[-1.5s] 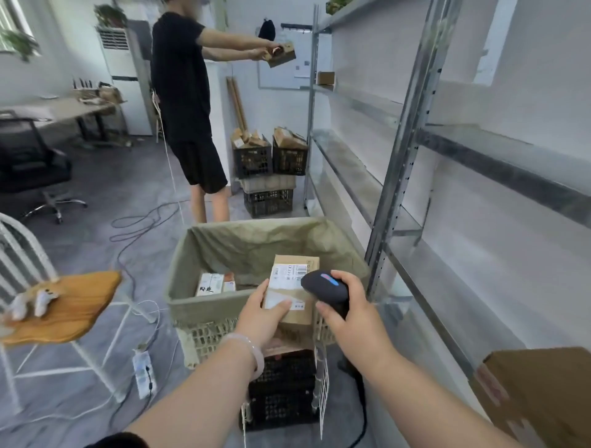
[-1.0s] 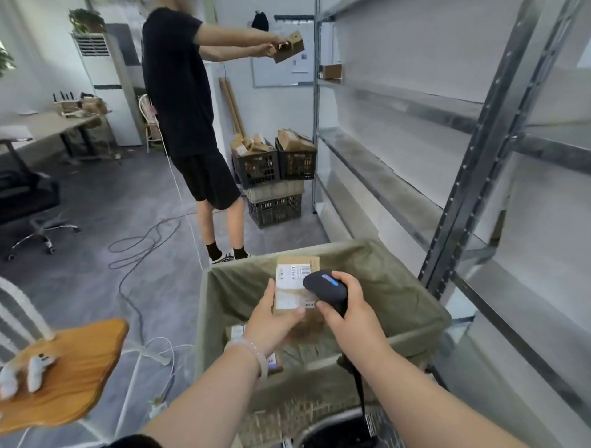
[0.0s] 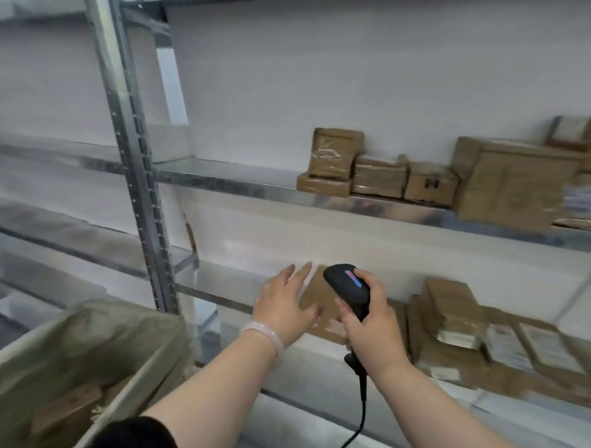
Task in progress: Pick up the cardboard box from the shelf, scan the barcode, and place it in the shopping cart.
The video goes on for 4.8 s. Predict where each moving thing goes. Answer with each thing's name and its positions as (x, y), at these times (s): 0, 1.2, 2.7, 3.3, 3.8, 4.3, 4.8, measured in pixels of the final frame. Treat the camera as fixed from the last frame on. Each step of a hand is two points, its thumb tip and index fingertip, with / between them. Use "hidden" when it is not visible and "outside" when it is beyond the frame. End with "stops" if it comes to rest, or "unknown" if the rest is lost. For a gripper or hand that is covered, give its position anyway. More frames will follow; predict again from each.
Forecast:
black barcode scanner: (349, 289) outside outside outside outside outside outside
left hand: (321, 301)/(309, 258) outside outside outside outside outside outside
right hand: (336, 301)/(351, 274) outside outside outside outside outside outside

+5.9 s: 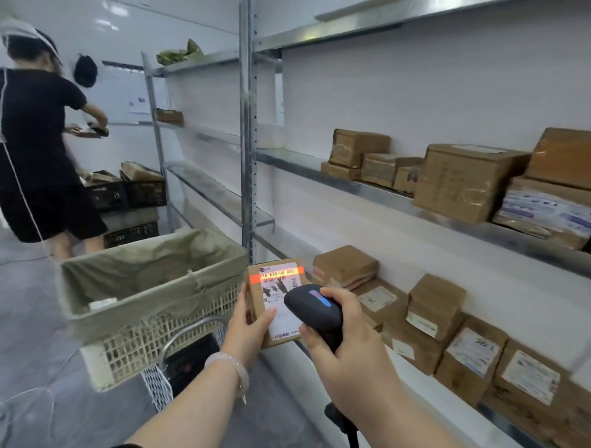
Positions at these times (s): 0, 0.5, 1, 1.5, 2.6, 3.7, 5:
black barcode scanner: (316, 311) (217, 272) (197, 239) (169, 229) (252, 228) outside hidden
cardboard box with scribbled label: (279, 301) (224, 291) (186, 273) (157, 267) (147, 281) stops
left hand: (278, 308)/(252, 279) (206, 289)/(184, 270) (167, 256)/(153, 259) (154, 242)/(132, 248) (246, 237)/(248, 218) outside unknown
right hand: (303, 331)/(318, 299) (208, 288)/(220, 260) (192, 248)/(198, 230) (166, 235)/(170, 222) (246, 235)/(254, 221) outside unknown

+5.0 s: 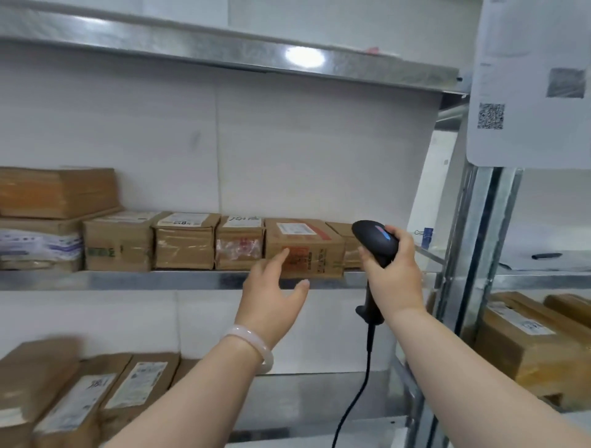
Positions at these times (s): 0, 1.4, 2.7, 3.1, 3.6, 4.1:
black barcode scanner: (375, 248) (375, 288) outside outside outside hidden
cardboard box with red stripe and print: (303, 247) (310, 258) (108, 416) outside outside hidden
left hand: (305, 278)/(286, 245) (277, 297)/(271, 267) outside/(46, 405) outside outside unknown
right hand: (366, 248)/(383, 229) (359, 297)/(386, 269) outside/(163, 437) outside outside unknown

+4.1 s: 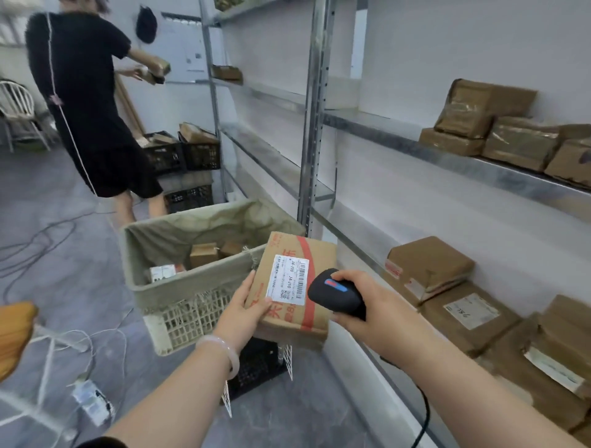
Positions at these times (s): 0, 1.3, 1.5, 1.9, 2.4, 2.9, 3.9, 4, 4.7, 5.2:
black barcode scanner: (336, 295) (220, 200) (231, 203) (306, 208) outside hidden hidden hidden hidden hidden
cardboard box with red stripe and print: (294, 287) (204, 228) (200, 256) (206, 256) stops
left hand: (274, 299)/(257, 270) (192, 221)/(178, 208) (202, 224)/(191, 210) (287, 221)/(288, 195) (541, 360)/(564, 302) unknown
right hand: (332, 318)/(330, 279) (217, 208)/(221, 193) (226, 212)/(232, 196) (296, 216)/(307, 199) (575, 383)/outside unknown

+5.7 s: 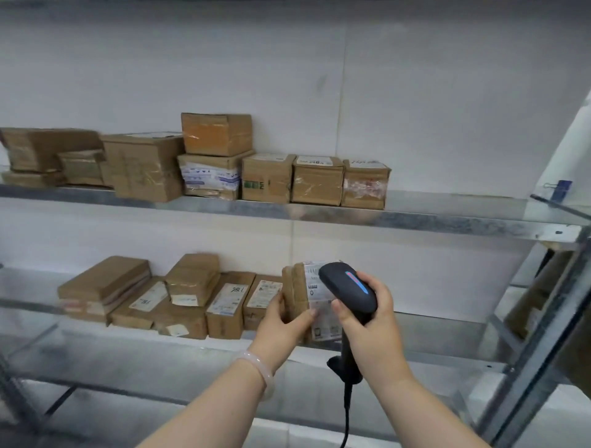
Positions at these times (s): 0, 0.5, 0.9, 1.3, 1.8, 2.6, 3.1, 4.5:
black barcode scanner: (349, 296) (299, 306) (270, 313) (234, 349) (135, 382) outside outside outside
small cardboard box with large white label: (310, 300) (264, 317) (217, 327) (150, 374) (60, 414) outside outside outside
left hand: (316, 313)/(300, 294) (262, 344)/(235, 299) (221, 354)/(181, 318) (152, 410)/(102, 378) outside outside outside outside
right hand: (332, 304)/(351, 277) (285, 317)/(300, 288) (258, 331)/(268, 294) (223, 372)/(229, 329) (123, 405)/(131, 360) outside outside outside

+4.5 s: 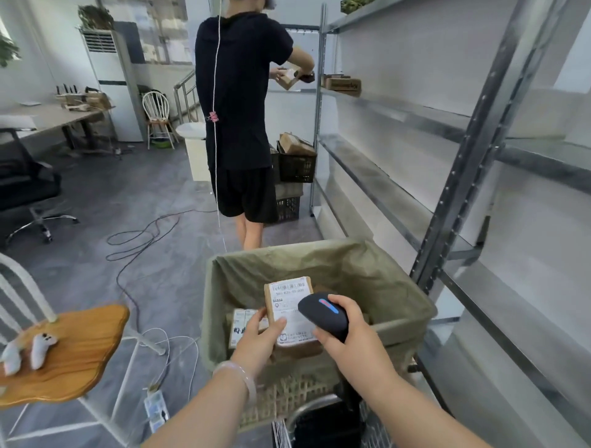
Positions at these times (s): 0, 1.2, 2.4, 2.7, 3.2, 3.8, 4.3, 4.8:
black barcode scanner: (325, 316) outside hidden hidden hidden hidden hidden hidden
left hand: (289, 318)/(273, 307) outside unknown
right hand: (316, 333)/(327, 302) outside unknown

